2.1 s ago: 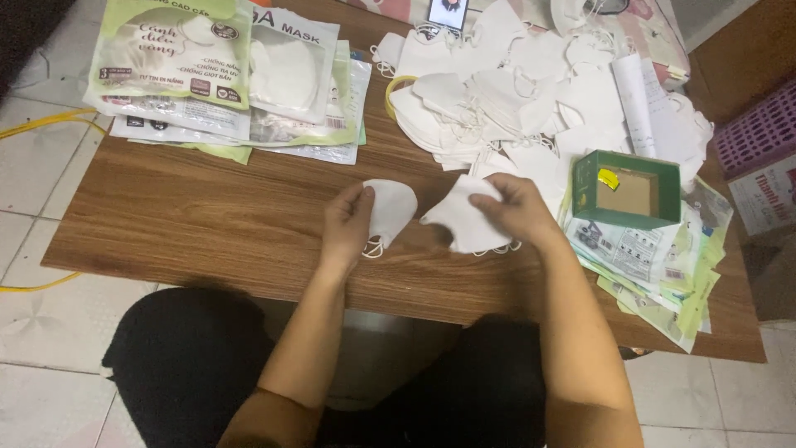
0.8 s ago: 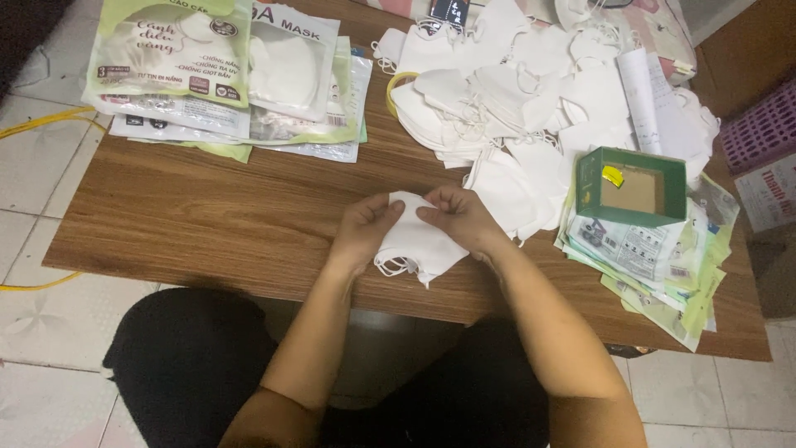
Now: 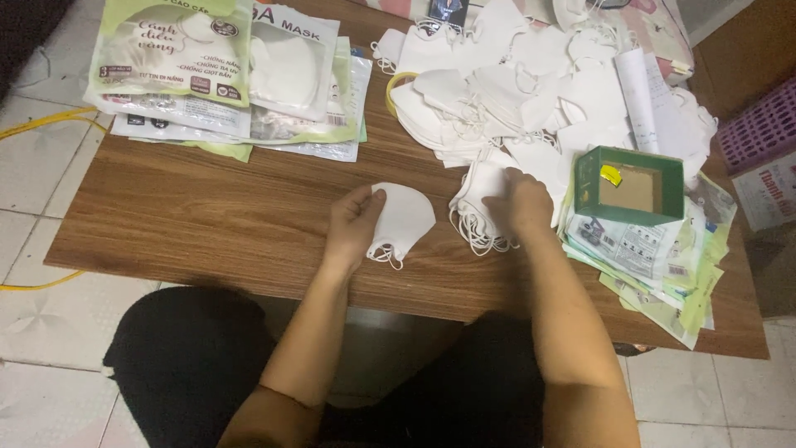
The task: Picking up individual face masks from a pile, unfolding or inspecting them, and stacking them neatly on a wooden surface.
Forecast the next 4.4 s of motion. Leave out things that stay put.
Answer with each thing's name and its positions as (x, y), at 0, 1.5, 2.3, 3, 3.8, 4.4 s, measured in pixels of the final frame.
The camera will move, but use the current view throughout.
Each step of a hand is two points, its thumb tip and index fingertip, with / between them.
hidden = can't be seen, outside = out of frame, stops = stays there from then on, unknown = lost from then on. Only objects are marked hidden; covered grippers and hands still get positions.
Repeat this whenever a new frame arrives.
white face mask: (490, 193) (424, 236) hidden hidden hidden hidden
white face mask: hidden hidden (491, 191) (442, 223) hidden hidden
left hand: (380, 193)/(390, 189) (397, 205)/(403, 201) (385, 201)/(391, 195) stops
right hand: (488, 204)/(508, 176) (424, 216)/(428, 216) (494, 200)/(513, 170) (450, 205)/(449, 201) (473, 193)/(475, 186) (516, 196)/(520, 180)

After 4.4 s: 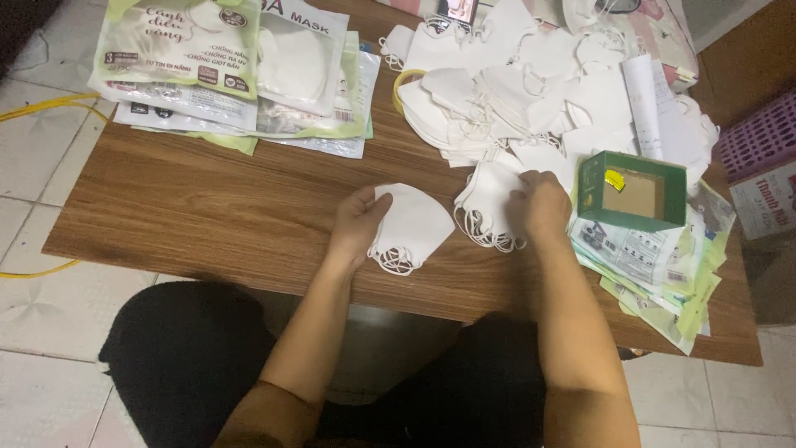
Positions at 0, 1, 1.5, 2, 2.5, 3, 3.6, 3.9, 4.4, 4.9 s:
stack of white face masks: (412, 224) (409, 232) (415, 230) (416, 227) (400, 224) (418, 232) (414, 233) (413, 232) (407, 229) (394, 231)
white face mask: (495, 190) (422, 231) hidden hidden hidden hidden hidden hidden hidden hidden
white face mask: hidden (483, 183) (483, 183) (480, 189) (465, 208) hidden hidden hidden hidden hidden
white face mask: hidden hidden hidden hidden hidden hidden (511, 193) (512, 197) (514, 198) (444, 227)
left hand: (389, 198)/(391, 190) (395, 203)/(396, 197) (402, 209)/(397, 171) (396, 219)/(407, 204) (399, 200)/(400, 198) (399, 206)/(402, 209) (401, 210)/(396, 208) (393, 205)/(395, 201) (390, 207)/(389, 198) (387, 205)/(395, 202)
right hand: (518, 196)/(522, 180) (434, 212)/(434, 208) (425, 224)/(430, 210) (486, 200)/(512, 181) (483, 197)/(481, 191) (476, 196)/(471, 186) (514, 211)/(541, 190) (517, 213)/(537, 194) (537, 185)/(540, 182) (458, 214)/(460, 207)

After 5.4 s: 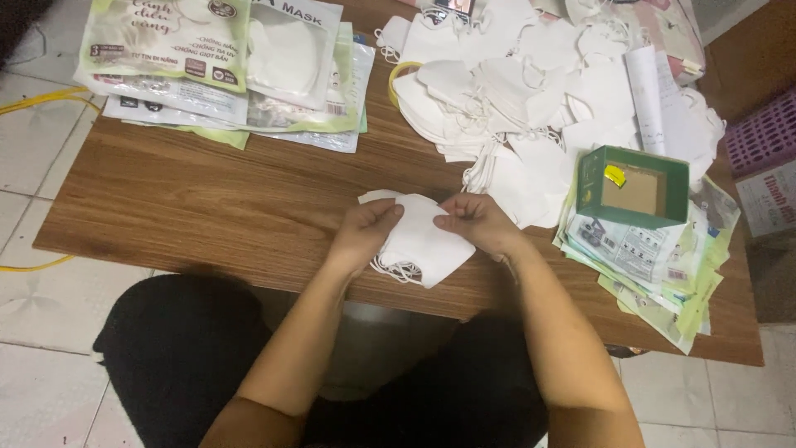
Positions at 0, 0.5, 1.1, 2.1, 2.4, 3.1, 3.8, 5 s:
stack of white face masks: (408, 236) (405, 219) (403, 227) (407, 229) (409, 228) (407, 226) (400, 233) (409, 226)
white face mask: hidden (512, 188) (507, 186) (420, 228) hidden hidden hidden hidden
white face mask: hidden hidden hidden (498, 189) (498, 189) (486, 195) (431, 238) hidden
left hand: (395, 209)/(404, 208) (363, 192)/(374, 184) (380, 197)/(386, 194) (383, 197)/(391, 194) (386, 200)/(394, 195) (377, 195)/(385, 191) (385, 201)/(392, 196) (381, 196)/(387, 190)
right hand: (435, 221)/(437, 218) (515, 194)/(534, 173) (526, 192)/(535, 189) (435, 203)/(437, 201) (432, 205)/(435, 199) (510, 189)/(517, 183) (440, 213)/(443, 212) (499, 189)/(516, 170)

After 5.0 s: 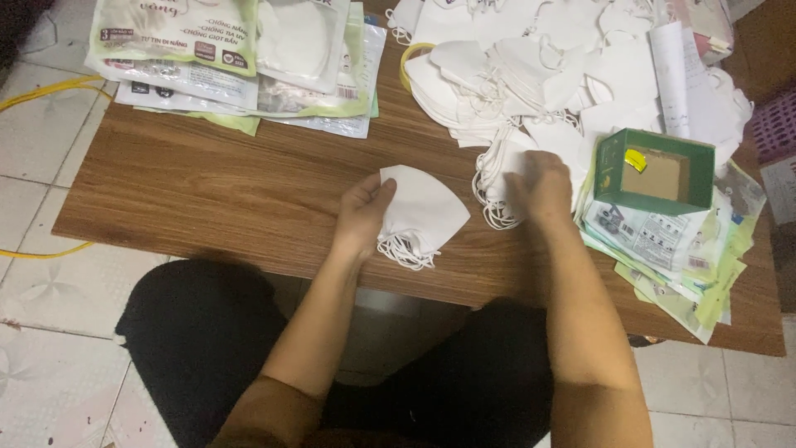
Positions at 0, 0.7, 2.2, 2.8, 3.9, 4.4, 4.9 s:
white face mask: (510, 168) (511, 177) (436, 222) hidden hidden hidden hidden
white face mask: hidden hidden (522, 174) (516, 174) (472, 195) (445, 211) (468, 198)
left hand: (389, 182)/(396, 177) (397, 187)/(403, 181) (416, 194)/(417, 189) (400, 189)/(406, 184) (407, 191)/(414, 186) (402, 193)/(406, 188) (402, 187)/(408, 173)
right hand: (511, 176)/(528, 156) (514, 190)/(542, 174) (424, 220)/(433, 208) (527, 194)/(550, 172) (498, 171)/(509, 161) (466, 186)/(473, 181) (489, 171)/(498, 164)

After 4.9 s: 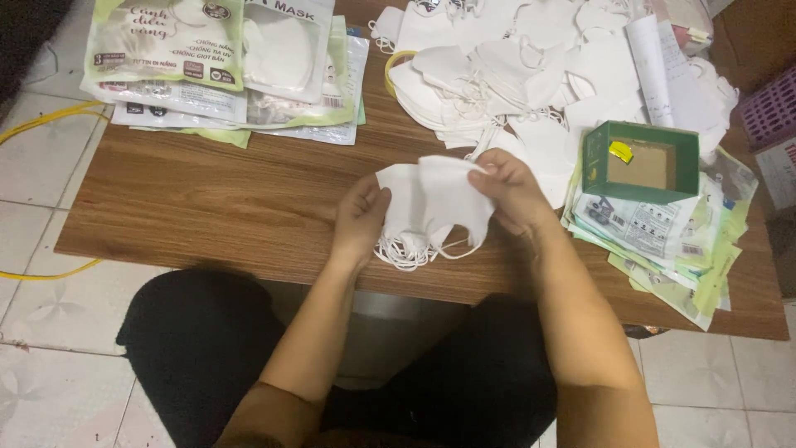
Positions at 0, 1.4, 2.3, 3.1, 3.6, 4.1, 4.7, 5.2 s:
white face mask: hidden (514, 149) (420, 218) hidden hidden hidden hidden hidden
white face mask: hidden hidden (503, 160) (503, 161) (495, 145) (416, 210) hidden hidden
left hand: (387, 191)/(392, 177) (378, 188)/(375, 180) (400, 195)/(399, 192) (390, 189)/(389, 185) stops
right hand: (471, 172)/(480, 164) (535, 147)/(540, 144) (427, 205)/(429, 197) (511, 186)/(540, 163) (520, 147)/(522, 147) (433, 195)/(439, 194) (505, 181)/(530, 162) (513, 168)/(526, 159)

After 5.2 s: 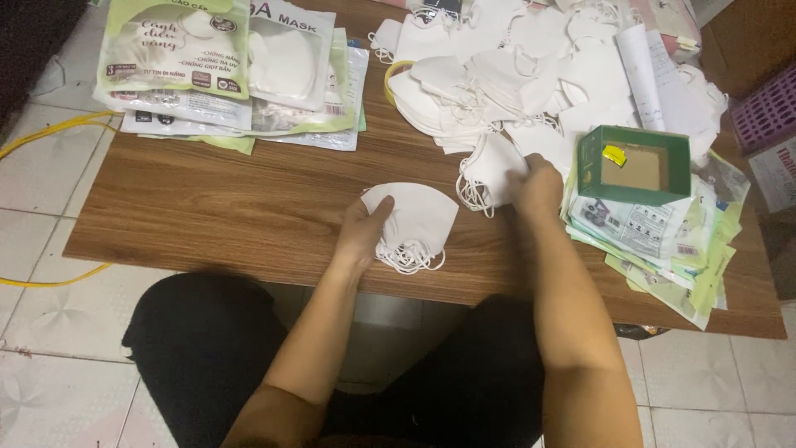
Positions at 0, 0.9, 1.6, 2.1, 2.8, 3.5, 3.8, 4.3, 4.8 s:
stack of white face masks: (413, 223) (413, 223) (415, 223) (414, 223) (407, 227) (416, 232) (418, 230) (411, 215) (432, 213)
white face mask: (496, 167) (419, 218) hidden hidden hidden hidden hidden hidden hidden
white face mask: hidden (498, 163) (493, 164) (492, 164) (429, 216) hidden hidden hidden hidden
left hand: (394, 200)/(390, 194) (396, 201)/(393, 196) (397, 202)/(394, 195) (396, 203)/(392, 195) (389, 195)/(392, 195) (400, 223)/(355, 171) (402, 225)/(410, 215) (398, 207)/(410, 196) (427, 210)/(439, 198)
right hand: (511, 176)/(523, 167) (438, 200)/(440, 191) (497, 192)/(524, 168) (501, 188)/(527, 158) (450, 196)/(449, 195) (504, 187)/(529, 166) (498, 195)/(533, 164) (509, 184)/(520, 173) (512, 188)/(518, 186)

